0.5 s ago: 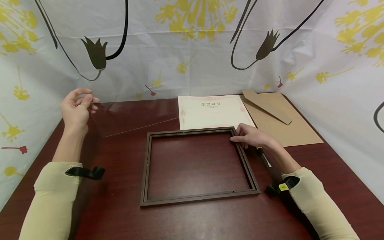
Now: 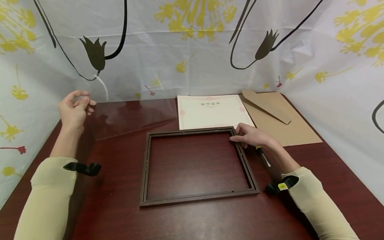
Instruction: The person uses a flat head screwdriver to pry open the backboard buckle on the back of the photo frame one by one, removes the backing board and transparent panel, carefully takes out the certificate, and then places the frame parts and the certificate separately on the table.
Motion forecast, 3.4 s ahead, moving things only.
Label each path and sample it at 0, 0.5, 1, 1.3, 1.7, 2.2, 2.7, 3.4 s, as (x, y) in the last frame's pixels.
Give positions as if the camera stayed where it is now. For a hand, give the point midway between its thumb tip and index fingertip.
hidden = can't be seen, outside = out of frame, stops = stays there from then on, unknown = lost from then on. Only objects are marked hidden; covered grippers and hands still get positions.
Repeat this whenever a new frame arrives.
transparent panel: (130, 102) (130, 106) (132, 114) (134, 121) (137, 120) (139, 119) (141, 119) (143, 118)
left hand: (92, 95) (96, 97) (96, 101) (99, 106) (106, 112) (109, 117) stops

